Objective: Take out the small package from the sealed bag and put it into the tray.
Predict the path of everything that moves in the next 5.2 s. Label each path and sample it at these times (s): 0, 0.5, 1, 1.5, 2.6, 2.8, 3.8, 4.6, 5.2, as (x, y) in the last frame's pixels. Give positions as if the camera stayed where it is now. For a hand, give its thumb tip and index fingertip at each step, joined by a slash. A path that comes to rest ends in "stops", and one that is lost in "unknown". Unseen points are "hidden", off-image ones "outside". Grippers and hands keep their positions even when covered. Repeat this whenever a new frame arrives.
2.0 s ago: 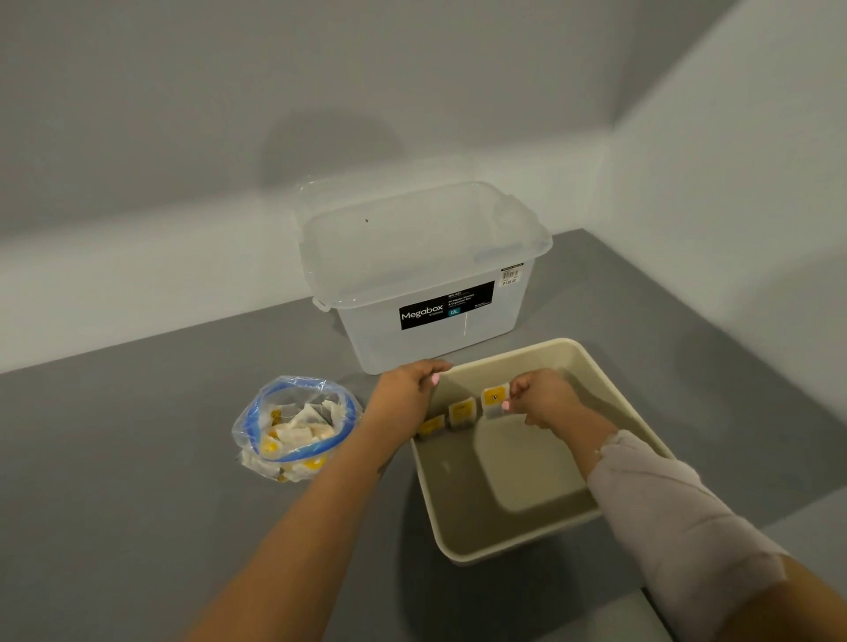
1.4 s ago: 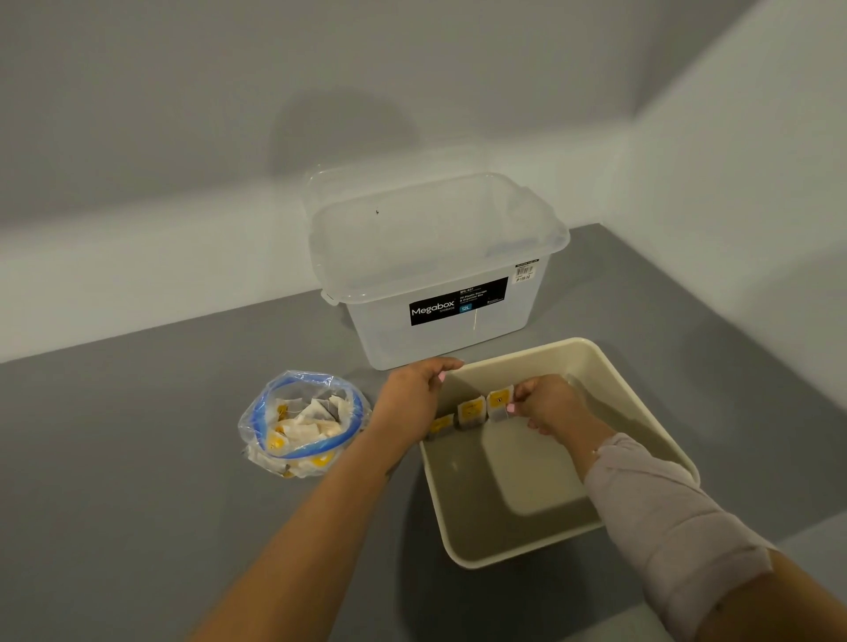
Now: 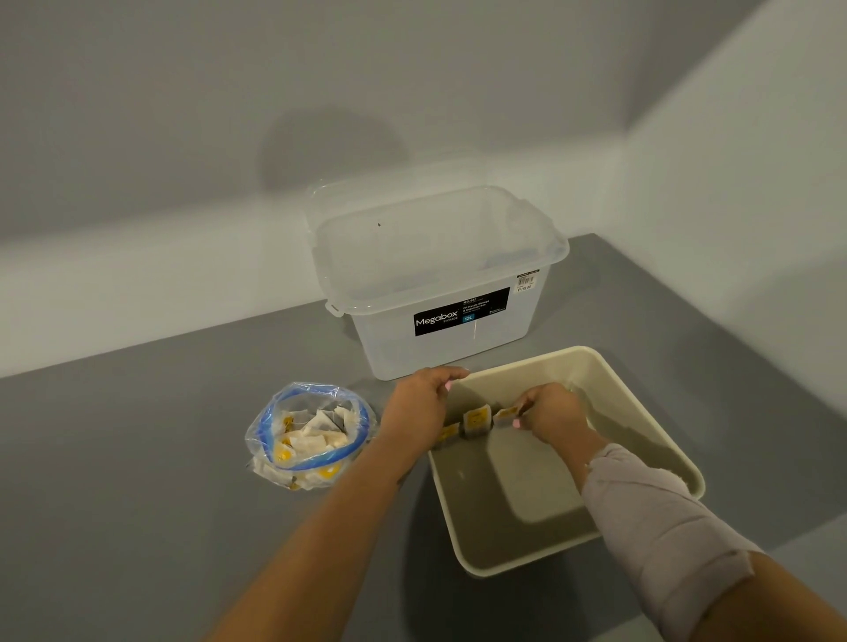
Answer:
yellow-label tea bag: hidden hidden hidden hidden (287, 354) (284, 354) (405, 320) (469, 329) (469, 338)
yellow-label tea bag: hidden hidden hidden hidden hidden hidden (417, 340) (549, 379) (533, 403)
left hand: (445, 389)/(465, 365) (444, 375)/(460, 355) (328, 346)/(349, 332) (270, 379)/(288, 366) (280, 355)/(295, 357) (279, 355)/(293, 353) (415, 335)/(428, 329) (460, 326)/(471, 329) (461, 339)/(468, 337)
right hand: (511, 425)/(520, 414) (543, 410)/(544, 404) (391, 356)/(393, 355) (303, 428)/(321, 415) (302, 389)/(326, 382) (329, 422)/(345, 410) (422, 313)/(429, 322) (564, 366)/(552, 365) (544, 385)/(539, 384)

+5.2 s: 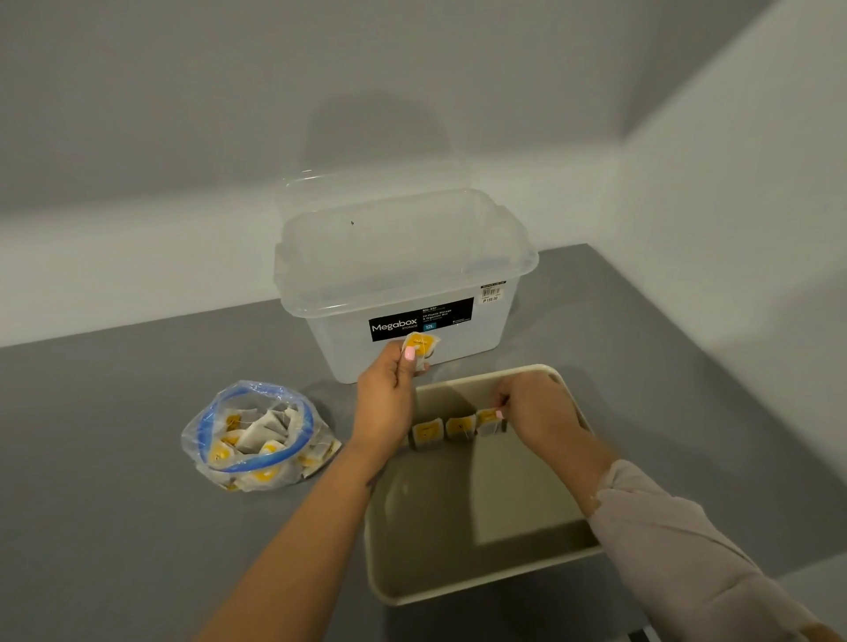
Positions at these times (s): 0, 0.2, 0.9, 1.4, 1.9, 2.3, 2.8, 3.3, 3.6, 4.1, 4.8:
yellow-label tea bag: (420, 349) (420, 348) (505, 359) (517, 413) stops
yellow-label tea bag: hidden hidden hidden hidden hidden hidden hidden hidden hidden (257, 391) (222, 379)
left hand: (411, 349)/(421, 347) (412, 349)/(422, 348) (469, 344)/(478, 334) (445, 370)/(463, 370) (444, 370)/(464, 370) (445, 368)/(463, 365) (393, 339)/(412, 325) (237, 353)/(243, 346) (219, 403)/(222, 397) (221, 366)/(229, 360) (218, 381)/(226, 371)
right hand: (503, 401)/(500, 400) (509, 404)/(505, 397) (512, 347)/(511, 344) (535, 386)/(521, 389) (530, 387)/(524, 388) (529, 390)/(523, 386) (513, 360)/(503, 357) (294, 361)/(297, 356) (245, 410)/(240, 408) (260, 396)/(261, 389) (268, 413)/(278, 405)

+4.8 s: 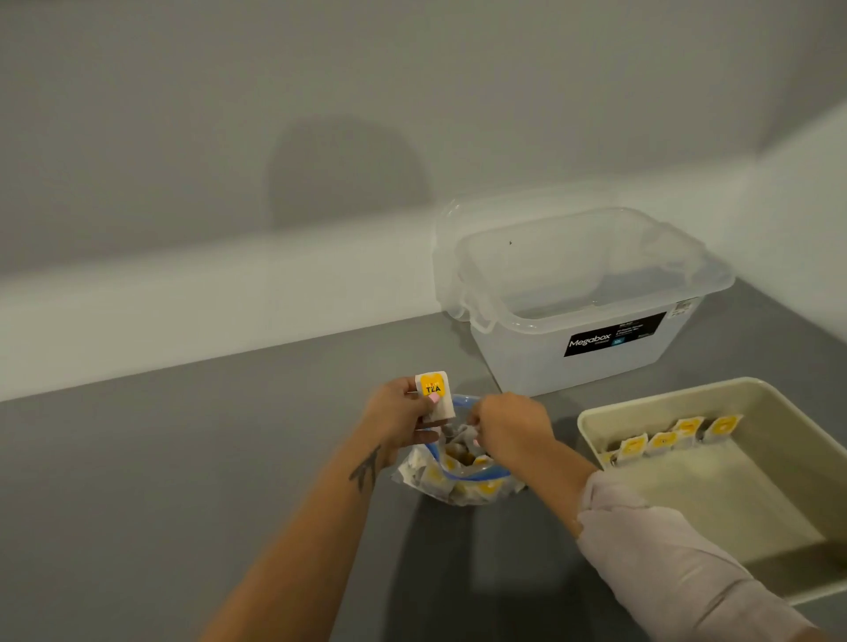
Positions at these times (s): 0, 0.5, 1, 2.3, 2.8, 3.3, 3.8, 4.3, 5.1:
yellow-label tea bag: (434, 394) (432, 395) (450, 391) (636, 407) (664, 409) (685, 412) (688, 413) (654, 416) (588, 446)
yellow-label tea bag: hidden (467, 446) (487, 376) (713, 393) (726, 401) (727, 385) (714, 382) (718, 387) (658, 462)
left hand: (436, 396)/(432, 387) (436, 397)/(432, 390) (454, 387)/(452, 387) (686, 395)/(657, 376) (700, 397)/(694, 389) (698, 399)/(680, 352) (701, 403)/(681, 352) (704, 393)/(644, 365) (577, 451)/(580, 413)
right hand: (472, 428)/(473, 420) (480, 425)/(476, 427) (493, 380)/(499, 371) (695, 404)/(674, 389) (705, 414)/(704, 408) (692, 391)/(692, 391) (687, 401)/(677, 392) (706, 378)/(703, 389) (661, 448)/(654, 452)

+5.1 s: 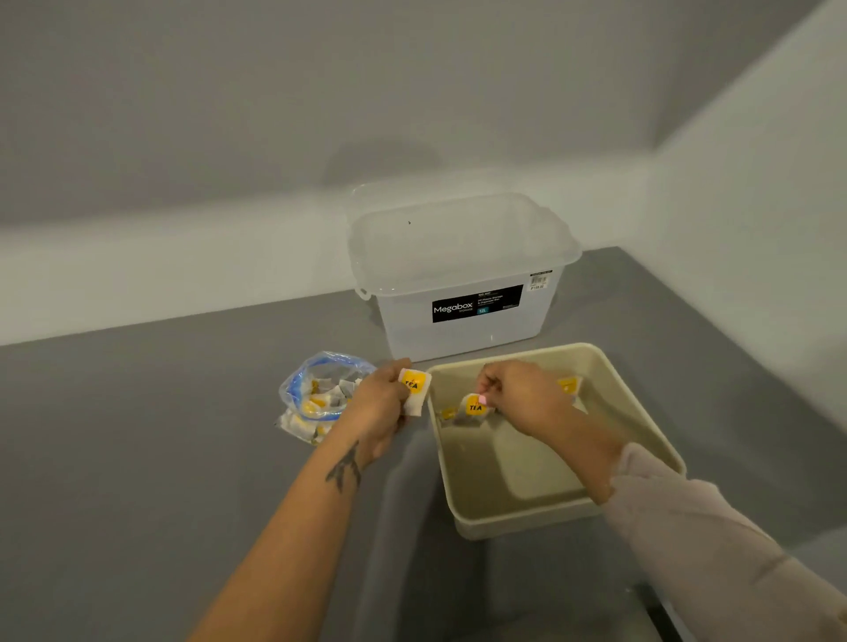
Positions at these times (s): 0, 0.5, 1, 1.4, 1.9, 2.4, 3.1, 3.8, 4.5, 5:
yellow-label tea bag: (413, 390) (403, 387) (422, 376) (479, 370) (489, 413) stops
yellow-label tea bag: (475, 406) (453, 423) stops
yellow-label tea bag: hidden hidden hidden hidden hidden hidden hidden hidden (319, 339) (295, 343)
left hand: (404, 394)/(416, 364) (398, 387)/(386, 354) (419, 378)/(407, 354) (476, 376)/(464, 342) (433, 383)/(430, 355) (432, 384)/(431, 357) (340, 351)/(358, 351) (315, 381)/(332, 369) (323, 338)/(315, 351) (288, 341)/(294, 341)
right hand: (484, 396)/(475, 399) (463, 403)/(455, 403) (464, 394)/(463, 392) (478, 358)/(477, 356) (495, 402)/(483, 404) (489, 406)/(479, 400) (409, 346)/(411, 343) (324, 390)/(332, 383) (328, 340)/(329, 342) (310, 393)/(332, 382)

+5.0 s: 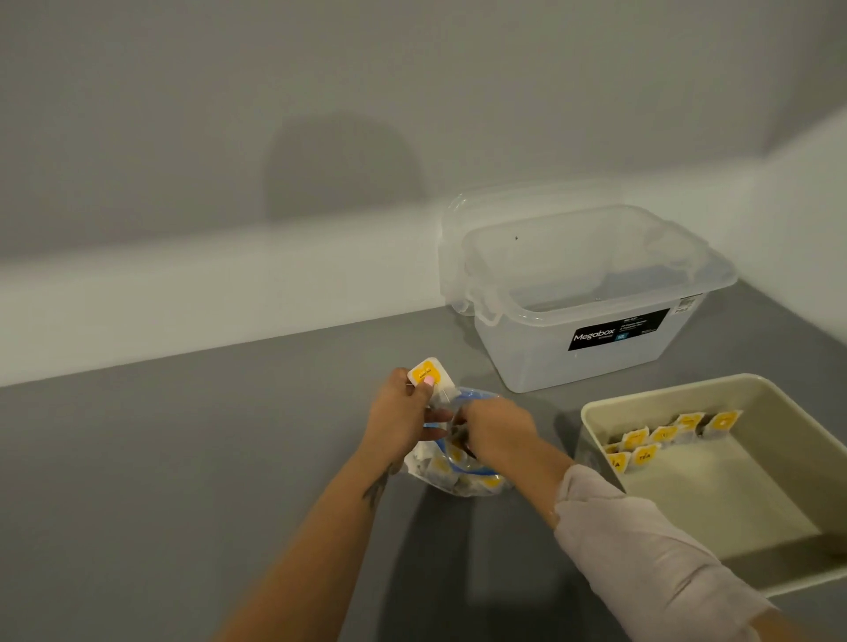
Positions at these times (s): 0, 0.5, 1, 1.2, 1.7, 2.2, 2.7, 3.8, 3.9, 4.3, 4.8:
yellow-label tea bag: (430, 379) (461, 414) (469, 405) (472, 394) (447, 362) (486, 352) (602, 359) (602, 412) (600, 413) (613, 411) (701, 402)
yellow-label tea bag: hidden hidden hidden hidden (465, 414) (534, 344) (645, 356) (671, 443) stops
left hand: (427, 376)/(425, 375) (448, 401)/(440, 388) (475, 413)/(468, 401) (472, 398)/(471, 391) (450, 364)/(452, 363) (499, 348)/(509, 348) (643, 373)/(636, 361) (614, 410)/(610, 403) (613, 412)/(607, 403) (628, 410)/(619, 401) (726, 415)/(701, 393)
right hand: (443, 433)/(459, 418) (457, 431)/(459, 417) (470, 429)/(463, 424) (473, 418)/(475, 422) (463, 392)/(461, 390) (537, 357)/(532, 345) (650, 351)/(647, 342) (681, 432)/(670, 431) (680, 433)/(671, 430) (673, 434)/(664, 424) (707, 399)/(705, 391)

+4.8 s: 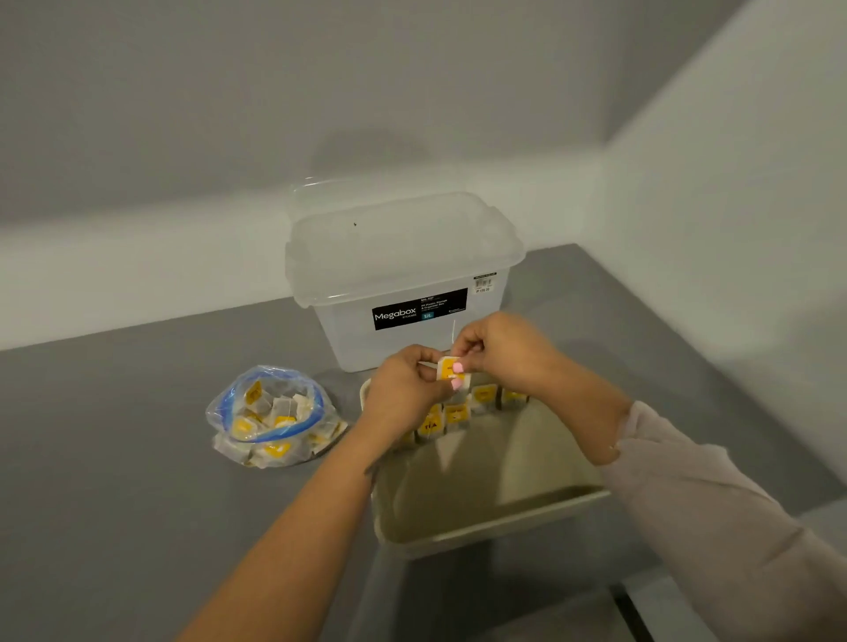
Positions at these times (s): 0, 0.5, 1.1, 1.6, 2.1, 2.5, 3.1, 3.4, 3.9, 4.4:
yellow-label tea bag: (451, 372) (492, 407) (488, 409) stops
left hand: (463, 382)/(448, 364) (385, 379)/(398, 351) (379, 382)/(389, 354) (376, 366)/(388, 351) (230, 360)/(242, 346) (232, 388)/(230, 362) (258, 373)/(258, 355) (243, 365)/(244, 358) (239, 375)/(237, 368) (239, 375)/(238, 372)
right hand: (448, 368)/(448, 362) (512, 395)/(494, 394) (500, 394)/(486, 391) (461, 365)/(475, 364) (304, 352)/(309, 349) (255, 385)/(246, 371) (255, 346)/(253, 351) (258, 367)/(265, 356) (269, 411)/(293, 397) (272, 399)/(269, 376)

